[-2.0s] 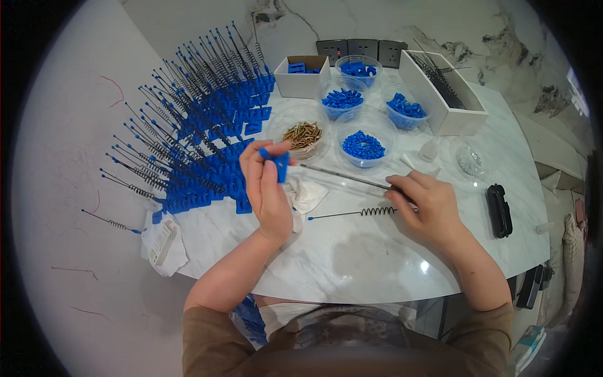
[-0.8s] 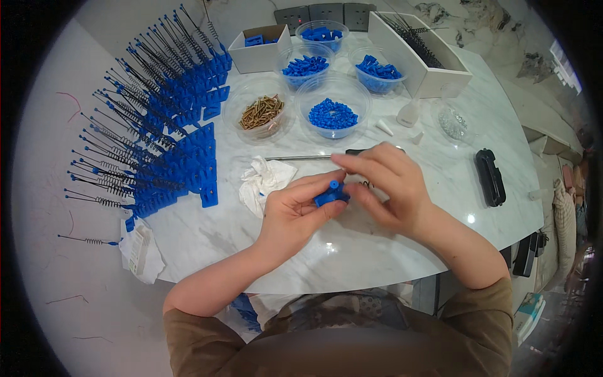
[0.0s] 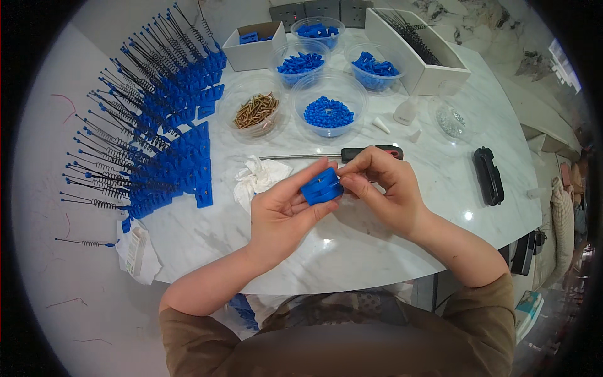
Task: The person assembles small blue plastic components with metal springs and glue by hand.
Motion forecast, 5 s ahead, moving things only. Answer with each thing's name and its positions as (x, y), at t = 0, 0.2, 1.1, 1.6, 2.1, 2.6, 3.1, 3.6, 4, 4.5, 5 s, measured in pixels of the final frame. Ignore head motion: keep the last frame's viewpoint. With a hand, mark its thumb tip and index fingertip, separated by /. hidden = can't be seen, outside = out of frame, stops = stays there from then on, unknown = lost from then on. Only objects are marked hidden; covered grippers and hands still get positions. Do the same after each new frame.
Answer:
blue plastic base with stem: (322, 188) (333, 187) (341, 206) (333, 196) (327, 188) (259, 160) (212, 161) (218, 163) (225, 166) (223, 178) (223, 174)
black and red screwdriver: (334, 156) (334, 156) (334, 156) (334, 156) (334, 156) (343, 153) (331, 158) (325, 165) (327, 174) (334, 189) (332, 186)
left hand: (332, 208)/(329, 162) (331, 212)/(321, 151) (340, 226)/(332, 188) (332, 215)/(339, 186) (327, 207)/(325, 183) (238, 156)/(255, 149) (190, 159)/(207, 146) (193, 155)/(214, 147) (206, 146)/(233, 153) (192, 157)/(235, 170) (192, 154)/(234, 166)
right hand: (346, 182)/(345, 177) (355, 172)/(348, 166) (353, 200)/(354, 183) (351, 217)/(341, 210) (354, 196)/(352, 177) (360, 162)/(359, 143) (370, 172)/(367, 148) (369, 179)/(365, 157) (368, 187)/(363, 170) (376, 195)/(361, 199) (370, 201)/(361, 190)

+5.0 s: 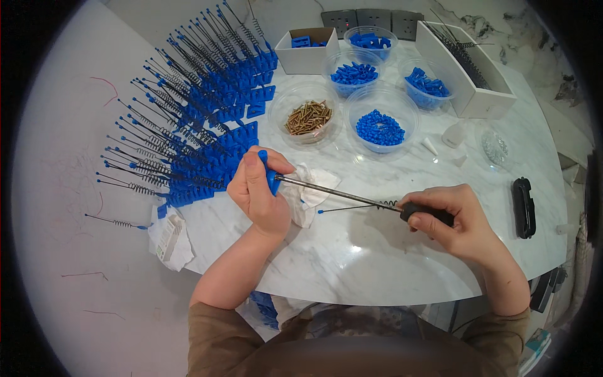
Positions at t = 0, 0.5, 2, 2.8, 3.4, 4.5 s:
blue plastic base with stem: (272, 179) (272, 179) (371, 211) (377, 229) (375, 210) (386, 245)
black and red screwdriver: (377, 204) (376, 202) (376, 165) stops
left hand: (243, 157)/(283, 172) (243, 157)/(284, 172) (377, 232)/(384, 192) (377, 236)/(393, 208) (374, 224)/(375, 197) (382, 251)/(381, 243)
right hand: (410, 222)/(404, 210) (410, 219)/(405, 208) (387, 236)/(382, 221) (384, 244)/(386, 225) (409, 197)/(409, 185) (451, 146)/(452, 138)

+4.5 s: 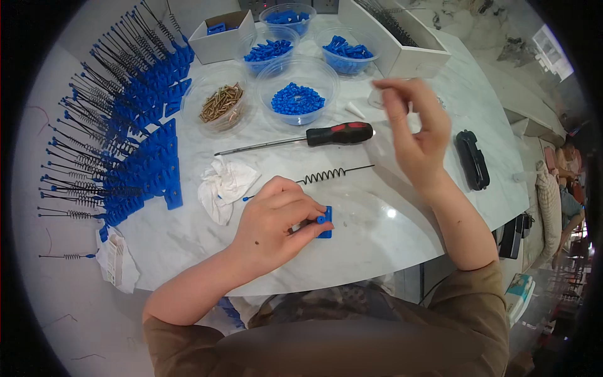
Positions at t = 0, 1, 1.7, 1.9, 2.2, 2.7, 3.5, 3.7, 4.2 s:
blue plastic base with stem: (324, 221) (320, 210) (313, 201) stops
translucent glue bottle: (378, 98) (384, 96) (339, 151) (338, 157) (343, 160) stops
left hand: (321, 228)/(318, 220) (316, 219)/(307, 207) (307, 207)/(301, 201) (306, 207)/(300, 201) (306, 208)/(300, 204) stops
right hand: (378, 104)/(378, 95) (382, 106)/(393, 89) (354, 162)/(334, 132) (351, 164)/(330, 142) (355, 164)/(342, 146) stops

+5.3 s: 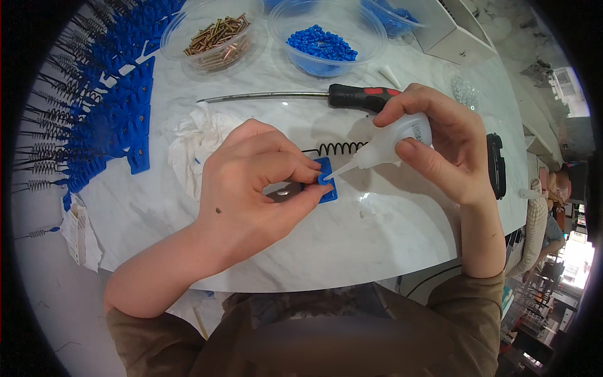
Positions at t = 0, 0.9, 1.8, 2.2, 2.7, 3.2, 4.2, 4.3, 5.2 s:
translucent glue bottle: (394, 141) (392, 141) (392, 142) (393, 141) (394, 141) (392, 142) (462, 63) (449, 67) (427, 70)
right hand: (407, 155)/(386, 120) (405, 154)/(387, 118) (405, 159)/(386, 119) (406, 154)/(385, 118) (406, 157)/(387, 118) (397, 152)/(385, 124) (452, 71)/(457, 48) (443, 74)/(446, 52) (424, 78)/(433, 60)

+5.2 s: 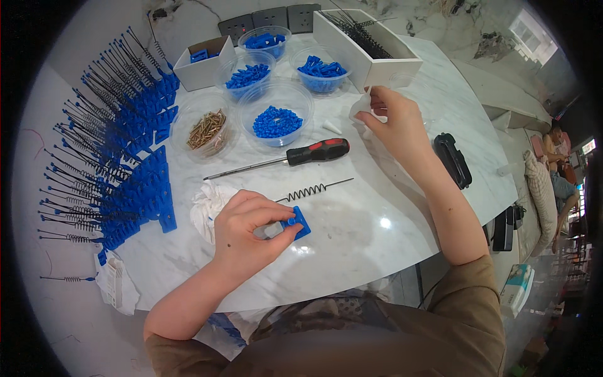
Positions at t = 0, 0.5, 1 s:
left hand: (293, 227)/(289, 216) (292, 226)/(289, 214) (270, 220)/(257, 194)
right hand: (364, 115)/(368, 96) (335, 170)/(327, 159) (324, 193)/(318, 184)

